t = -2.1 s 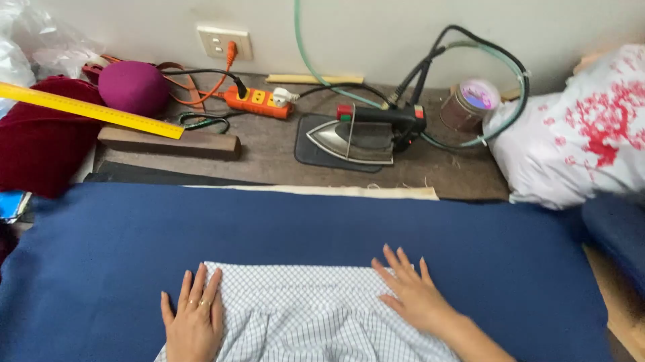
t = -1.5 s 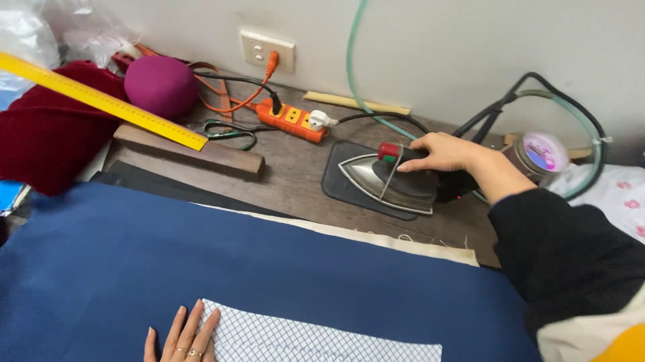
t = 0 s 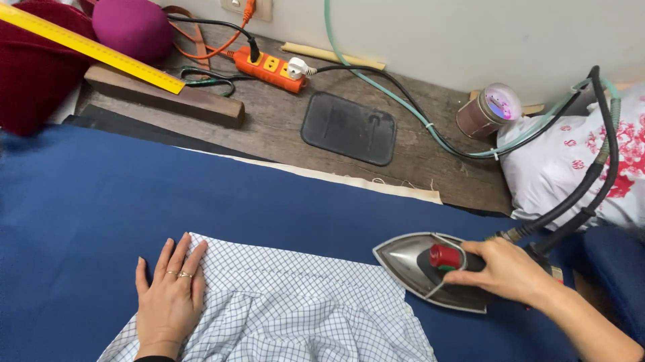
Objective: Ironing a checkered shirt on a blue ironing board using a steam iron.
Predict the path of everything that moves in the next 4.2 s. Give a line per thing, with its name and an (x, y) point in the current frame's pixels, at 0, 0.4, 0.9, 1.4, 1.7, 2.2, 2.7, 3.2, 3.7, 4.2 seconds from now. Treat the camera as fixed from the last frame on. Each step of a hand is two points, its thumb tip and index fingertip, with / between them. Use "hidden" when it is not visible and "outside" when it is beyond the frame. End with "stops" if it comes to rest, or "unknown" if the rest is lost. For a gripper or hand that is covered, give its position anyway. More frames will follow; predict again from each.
steam iron with black handle: (443, 271) (378, 275) (243, 263) (253, 274) (338, 279) (374, 291) (318, 291) (202, 294) (318, 291) (364, 275)
left hand: (200, 274)/(204, 242) (200, 273)/(204, 243) (136, 301)/(123, 276) (109, 350)/(83, 338) (119, 346)/(85, 338) (120, 344)/(84, 337) (118, 343)/(84, 338) (115, 346)/(81, 342) (119, 340)/(85, 337) (118, 339)/(86, 335)
right hand: (443, 280)/(460, 271) (358, 288)/(394, 277) (193, 271)/(250, 257) (209, 277)/(265, 261) (304, 276)/(346, 270) (358, 294)/(388, 279) (292, 284)/(338, 273) (156, 289)/(221, 268) (286, 283)/(329, 272) (346, 271)/(375, 242)

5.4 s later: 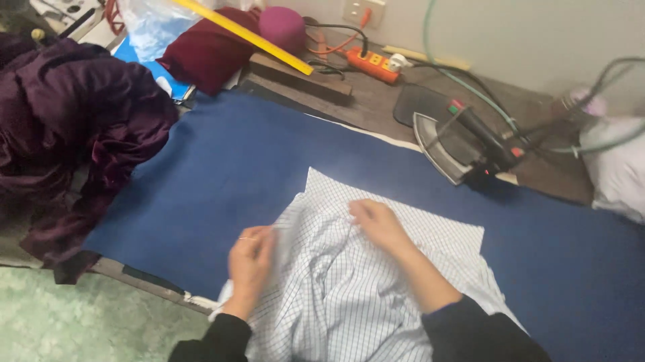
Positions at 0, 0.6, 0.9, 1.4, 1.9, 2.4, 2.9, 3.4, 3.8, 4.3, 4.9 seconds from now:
white checkered shirt: (358, 277) (423, 312) (435, 324) outside outside (428, 361) (369, 335) (365, 332) (381, 320) (374, 295) (380, 258)
left hand: (272, 235)/(277, 233) (419, 350)/(426, 338) outside (428, 287)/(442, 266) (476, 353)/(465, 356) (266, 230)/(270, 232) (248, 267)/(276, 218) (252, 257)/(258, 244) (258, 217)/(255, 207) (261, 191)/(257, 187) (306, 185)/(297, 188)
right hand: (354, 204)/(347, 206) (452, 257)/(458, 286) (476, 307)/(504, 346) outside outside outside (537, 356)/(564, 299) outside/(518, 350) outside (549, 341)/(548, 340) (469, 237)/(475, 246)

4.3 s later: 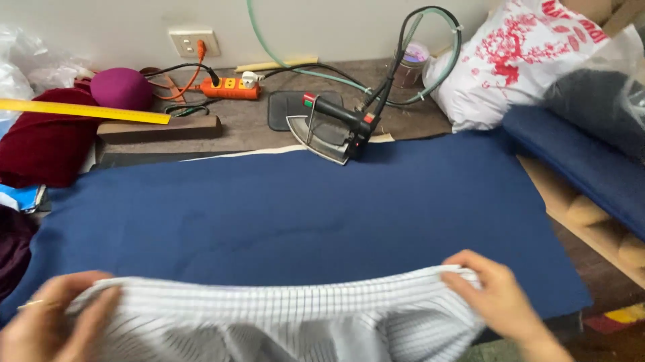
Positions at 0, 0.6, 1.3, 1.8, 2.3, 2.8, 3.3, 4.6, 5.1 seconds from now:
steam iron with black handle: (331, 128) (331, 128) (331, 128) (331, 128) (331, 128) (331, 128) (331, 128) (353, 197) (287, 213)
white checkered shirt: (282, 324) (306, 282) (307, 284) (300, 286) stops
left hand: (115, 289)/(112, 286) (204, 240)/(199, 246) (205, 240)/(204, 247) (207, 238)/(207, 245) (209, 236)/(207, 246) (209, 236)/(207, 246) (208, 234)/(206, 246) (214, 237)/(208, 248) (215, 241)/(204, 252)
right hand: (444, 276)/(444, 274) (371, 212)/(380, 217) (380, 212)/(383, 221) (327, 263)/(307, 231) (311, 271)/(300, 240) (331, 253)/(318, 224) (347, 150)/(344, 124) (344, 211)/(366, 195) (266, 229)/(293, 217)

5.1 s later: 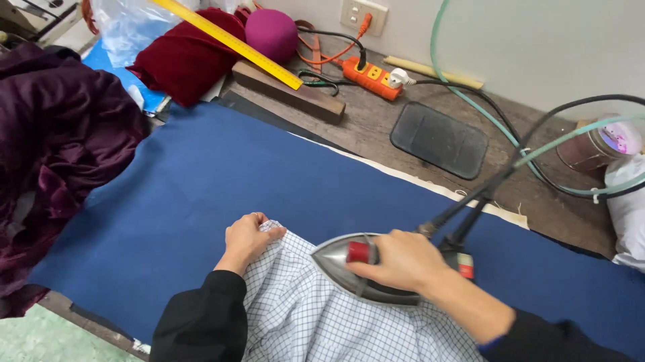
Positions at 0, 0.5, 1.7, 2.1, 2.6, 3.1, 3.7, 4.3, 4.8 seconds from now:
steam iron with black handle: (381, 267) (344, 254) (458, 271) (469, 183) (460, 164) stops
white checkered shirt: (333, 317) (333, 317) (333, 317) (333, 317) (333, 317) (350, 320) (383, 360) outside outside
left hand: (285, 232)/(269, 234) (217, 231)/(218, 243) (248, 272)/(226, 264) (244, 270)/(229, 265) (235, 269)/(229, 264) (256, 285)/(259, 287) (270, 244)/(298, 234) outside unknown
right hand: (348, 270)/(380, 269) (309, 249)/(347, 248) (438, 255)/(463, 258) (453, 142)/(477, 174) (478, 130)/(489, 123) (277, 307)/(277, 296) (327, 309)/(323, 300) outside outside

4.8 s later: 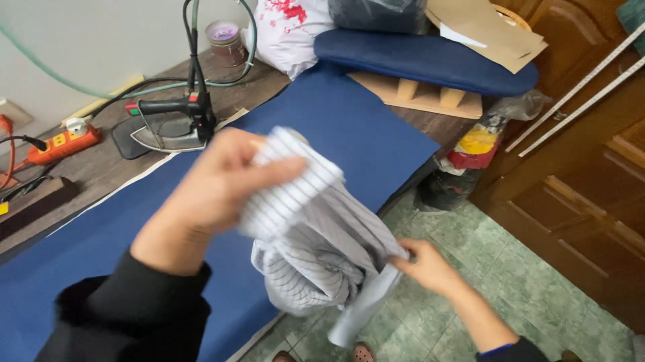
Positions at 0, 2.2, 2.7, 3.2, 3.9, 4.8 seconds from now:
white checkered shirt: (322, 241) (86, 244) (73, 261) (62, 267) outside (119, 238)
right hand: (386, 260)/(381, 250) (215, 161)/(212, 157) (173, 239)/(172, 220) (186, 165)/(189, 173) (68, 158)/(35, 142) unknown

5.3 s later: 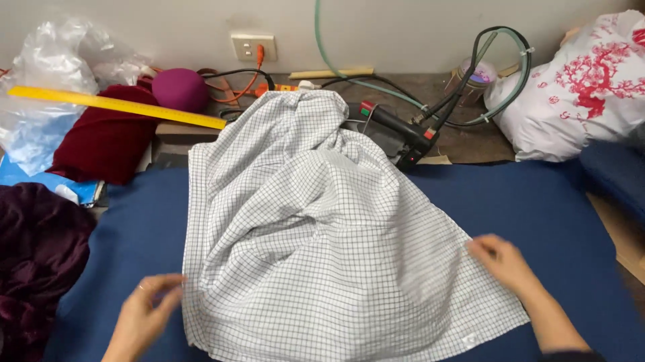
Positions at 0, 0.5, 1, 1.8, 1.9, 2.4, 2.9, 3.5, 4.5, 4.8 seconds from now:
white checkered shirt: (328, 246) (326, 246) (327, 242) (327, 224) (324, 225) (322, 228) (322, 243) (327, 243) (321, 230) (320, 229)
left hand: (183, 294)/(185, 281) (177, 272)/(172, 265) (271, 273)/(276, 267) (264, 229)/(268, 216) (253, 238)/(257, 222) (186, 316)/(145, 312) (171, 358)/(166, 331) (243, 260)/(251, 252) (263, 231)/(260, 230) (271, 233)/(264, 236)
right hand: (467, 247)/(461, 248) (448, 227)/(453, 232) (444, 205)/(446, 209) (454, 198)/(461, 193) (471, 211)/(476, 210) (494, 273)/(515, 285) (509, 291)/(512, 295) (473, 220)/(475, 220) (450, 202)/(452, 200) (447, 201)/(450, 199)

